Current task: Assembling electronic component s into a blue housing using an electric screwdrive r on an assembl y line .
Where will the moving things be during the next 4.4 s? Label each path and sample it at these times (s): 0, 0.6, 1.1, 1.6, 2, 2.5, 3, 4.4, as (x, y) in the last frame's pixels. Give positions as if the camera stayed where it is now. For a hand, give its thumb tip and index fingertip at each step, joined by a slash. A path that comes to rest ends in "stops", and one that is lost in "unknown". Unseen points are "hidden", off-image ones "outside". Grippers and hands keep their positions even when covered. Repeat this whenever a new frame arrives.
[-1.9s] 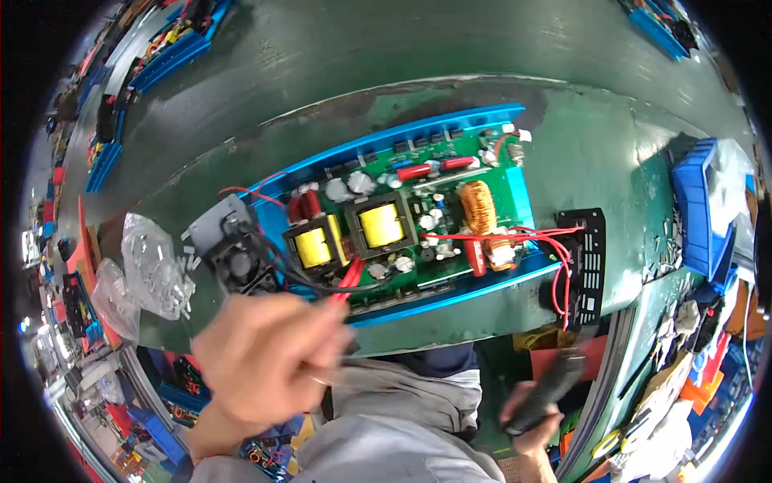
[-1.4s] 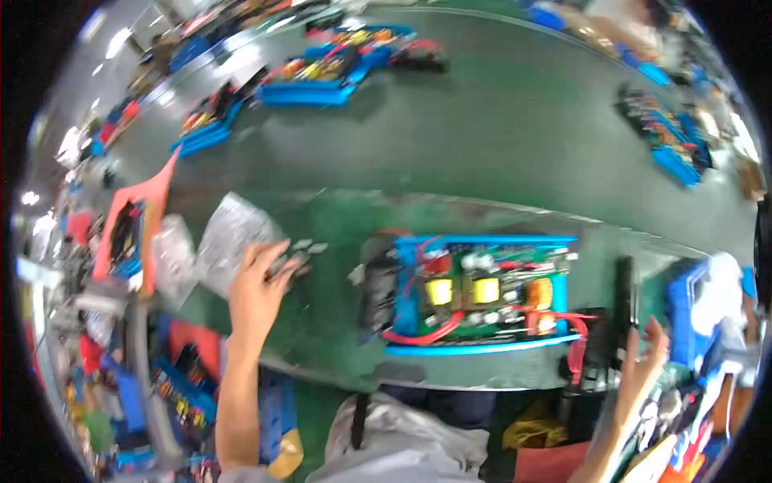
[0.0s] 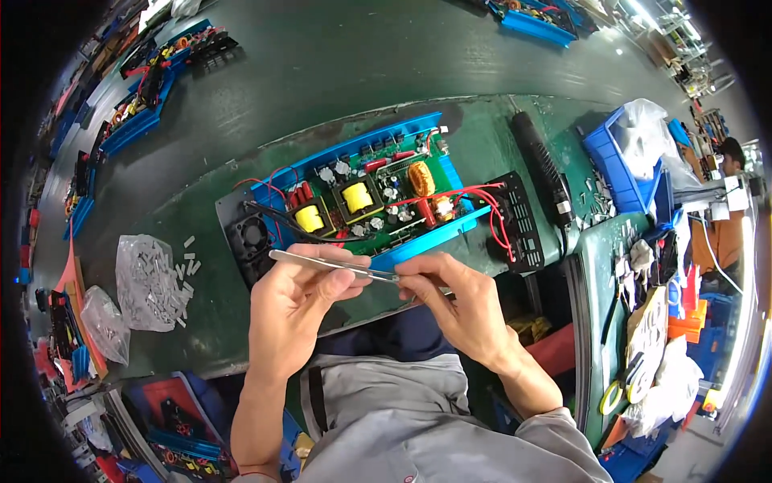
black electric screwdriver: (542, 167) (542, 167) (553, 216) (521, 343) (401, 336) (398, 332) (400, 327) (426, 352)
metal tweezers: (332, 264) (311, 274) (292, 259) (279, 254) (284, 244) (284, 244) (287, 239) (381, 282)
left hand: (343, 269)/(341, 251) (327, 277)/(325, 271) (306, 257)/(303, 248) (299, 252)/(291, 238) (305, 242)/(296, 227) (307, 240)/(297, 224) (309, 236)/(298, 220) (359, 285)/(365, 249)
right hand: (409, 279)/(400, 266) (496, 259)/(498, 245) (548, 252)/(572, 233) (481, 388)/(478, 354) (410, 368)/(408, 346) (414, 360)/(407, 342) (411, 362)/(412, 340) (463, 355)/(415, 379)

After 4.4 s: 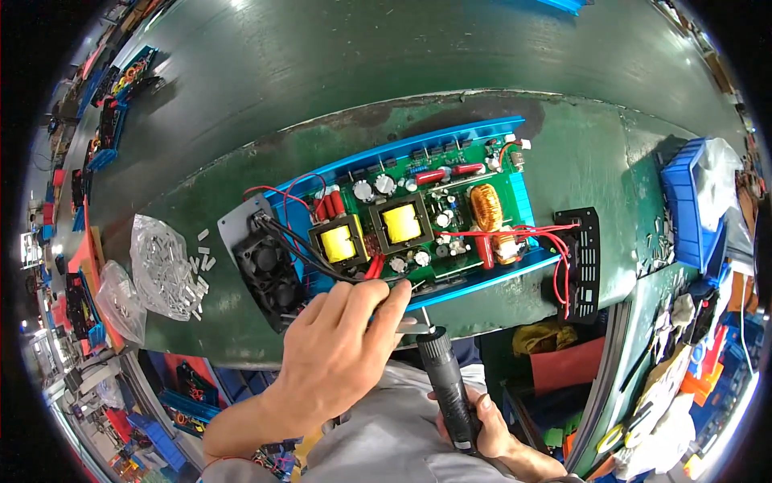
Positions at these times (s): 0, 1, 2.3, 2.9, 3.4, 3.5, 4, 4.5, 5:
black electric screwdriver: (448, 386) (616, 324) (615, 215) stops
metal tweezers: (413, 328) (322, 303) hidden hidden hidden hidden hidden hidden hidden
blue inverter housing with circuit board: hidden outside outside (730, 178) (727, 183) stops
left hand: (387, 325)/(399, 289) (341, 265)/(335, 259) (222, 277)/(217, 267) (230, 271)/(224, 264) (235, 284)/(229, 272) (237, 293)/(229, 278) (234, 295)/(232, 283) (236, 291)/(232, 281) (233, 270)/(229, 263)
right hand: (484, 398)/(430, 399) (604, 350)/(592, 329) (528, 0)/outside (720, 199)/(731, 188) (703, 101)/(702, 94) (608, 11)/(607, 9) outside outside (714, 149)/(725, 126)

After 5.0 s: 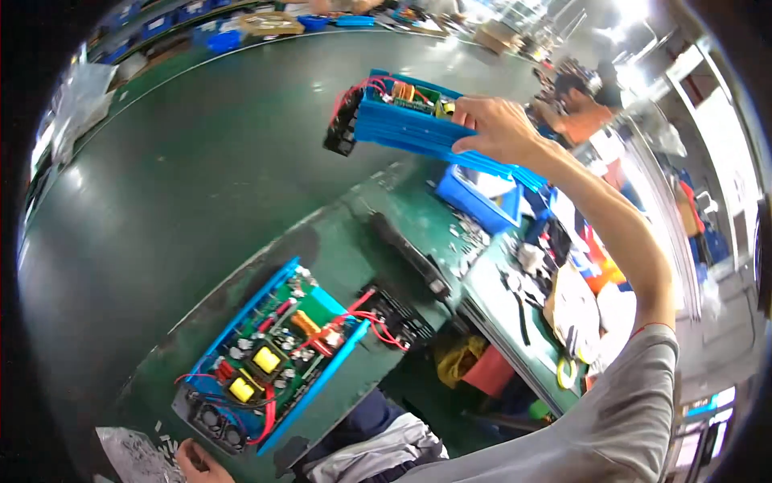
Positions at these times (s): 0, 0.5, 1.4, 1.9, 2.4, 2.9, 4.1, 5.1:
metal tweezers: hidden hidden hidden hidden (173, 177) (345, 237) (432, 245) (474, 198)
blue inverter housing with circuit board: (434, 127) (495, 184) stops
left hand: (192, 444)/(186, 441) (189, 444)/(182, 440) (121, 342)/(118, 337) (112, 227)/(112, 233) (195, 174)/(207, 179) (362, 245)/(349, 255) (455, 253)/(439, 267) (476, 189)/(485, 170)
right hand: (454, 150)/(458, 122) (503, 211)/(514, 194) (139, 179)/(143, 171) (128, 201)/(138, 195) (216, 180)/(220, 172) (510, 238)/(511, 235) (461, 270)/(460, 258) (503, 219)/(502, 217)

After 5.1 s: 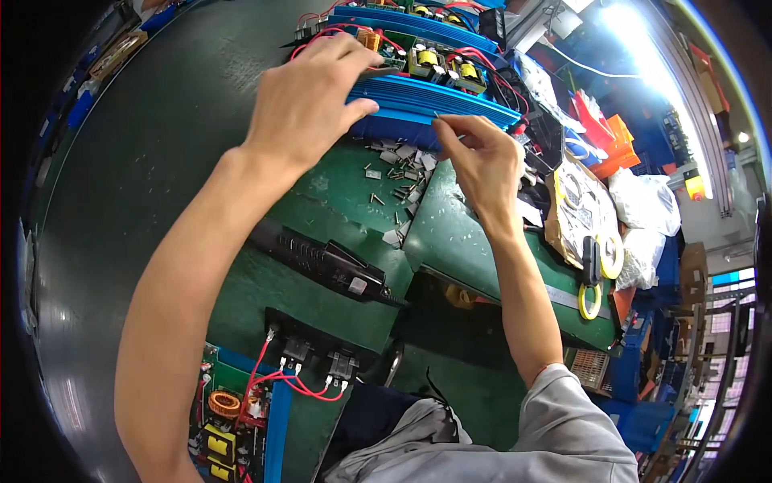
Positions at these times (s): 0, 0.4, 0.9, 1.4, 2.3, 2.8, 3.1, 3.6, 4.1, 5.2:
blue inverter housing with circuit board: (239, 423) (239, 423) (239, 423) (239, 423) (239, 423) (232, 421) (234, 425) (235, 419) (235, 419) (230, 410)
black electric screwdriver: (320, 261) (320, 261) (320, 261) (320, 261) (320, 261) (320, 261) (320, 261) (320, 261) (309, 225) outside
metal tweezers: (380, 106) (391, 86) hidden hidden outside outside outside outside stops
blue inverter housing with circuit board: (422, 78) (424, 78) (417, 76) (373, 118) (382, 103) stops
black end panel with fans: outside outside outside outside (203, 482) (171, 439) (175, 461) outside stops
left hand: (368, 103)/(369, 67) (373, 94)/(376, 70) (371, 92)/(382, 69) (148, 228)/(139, 212) outside (281, 477)/(267, 481) outside outside outside (237, 480)/(230, 471)
right hand: (439, 127)/(439, 123) (436, 110)/(440, 105) (429, 108)/(450, 115) (381, 222)/(390, 224) (279, 481)/(260, 482) (187, 408)/(185, 391) (195, 419)/(196, 409) (288, 390)/(272, 374) (353, 253)/(356, 205) outside/(356, 469)

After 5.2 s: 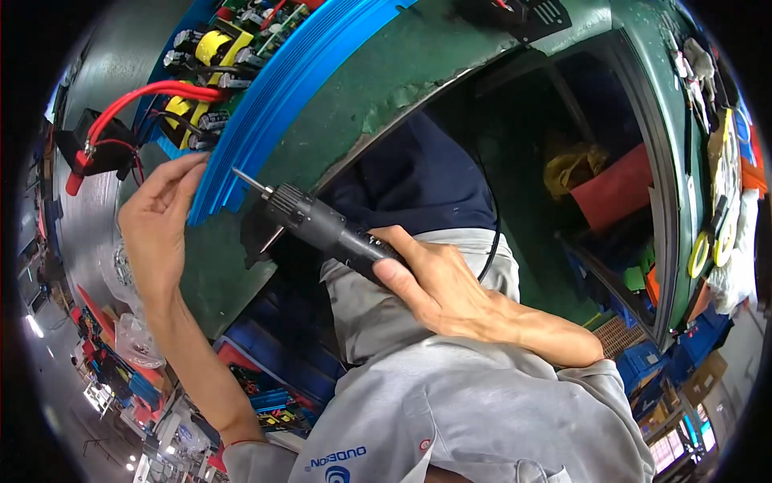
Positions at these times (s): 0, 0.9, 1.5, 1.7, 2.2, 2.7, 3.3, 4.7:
blue inverter housing with circuit board: (259, 66) (272, 48) (274, 38) (264, 56) stops
black electric screwdriver: (338, 235) (372, 259) (395, 255) (430, 231) (388, 215) (354, 214) (354, 231) (588, 92)
left hand: (193, 176)/(194, 160) (219, 187)/(219, 169) (227, 237)/(226, 171) (180, 213)/(176, 195) (145, 200)/(141, 198) (168, 173)/(167, 152) (199, 134)/(192, 139) outside/(161, 23)
right hand: (374, 269)/(372, 240) (413, 240)/(370, 295) (413, 242)/(386, 283) (445, 256)/(427, 249) (413, 272)/(412, 216) (406, 251)/(392, 215) (400, 240)/(379, 252) (565, 136)/(550, 108)

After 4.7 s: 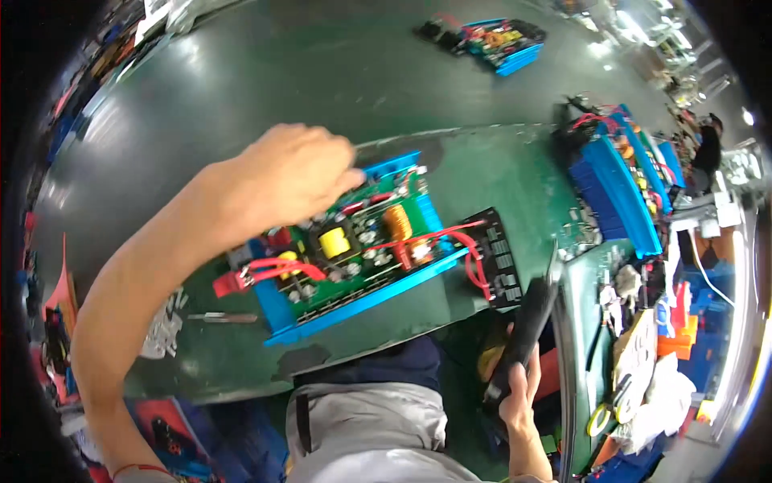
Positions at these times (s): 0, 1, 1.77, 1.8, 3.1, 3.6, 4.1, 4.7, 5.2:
blue inverter housing with circuit board: (350, 248) (321, 227) (327, 237) (328, 234) (328, 200) (357, 233) (366, 244) (380, 234) (387, 234)
black electric screwdriver: (523, 338) (499, 229) stops
blue inverter housing with circuit board: (504, 45) (504, 45) (474, 56) (478, 55) (493, 130) (553, 208) stops
black end panel with fans: (241, 266) (239, 264) (227, 299) (228, 294) (272, 251) (394, 302) (488, 227) (486, 165) (496, 190)
left hand: (353, 187)/(325, 185) (290, 186)/(267, 198) (291, 195)/(266, 213) (292, 191)/(267, 211) (283, 161)/(266, 184) (302, 234)/(303, 277) (348, 266)/(376, 287) (449, 278)/(440, 297) (423, 230)/(414, 230)
right hand: (502, 362)/(500, 343) (500, 127)/(503, 124) (513, 71)/(511, 59) (514, 75)/(513, 63) (488, 154)/(490, 141) (508, 229)/(515, 214) (451, 215)/(470, 169) (456, 140)/(475, 158) (483, 175)/(482, 173)

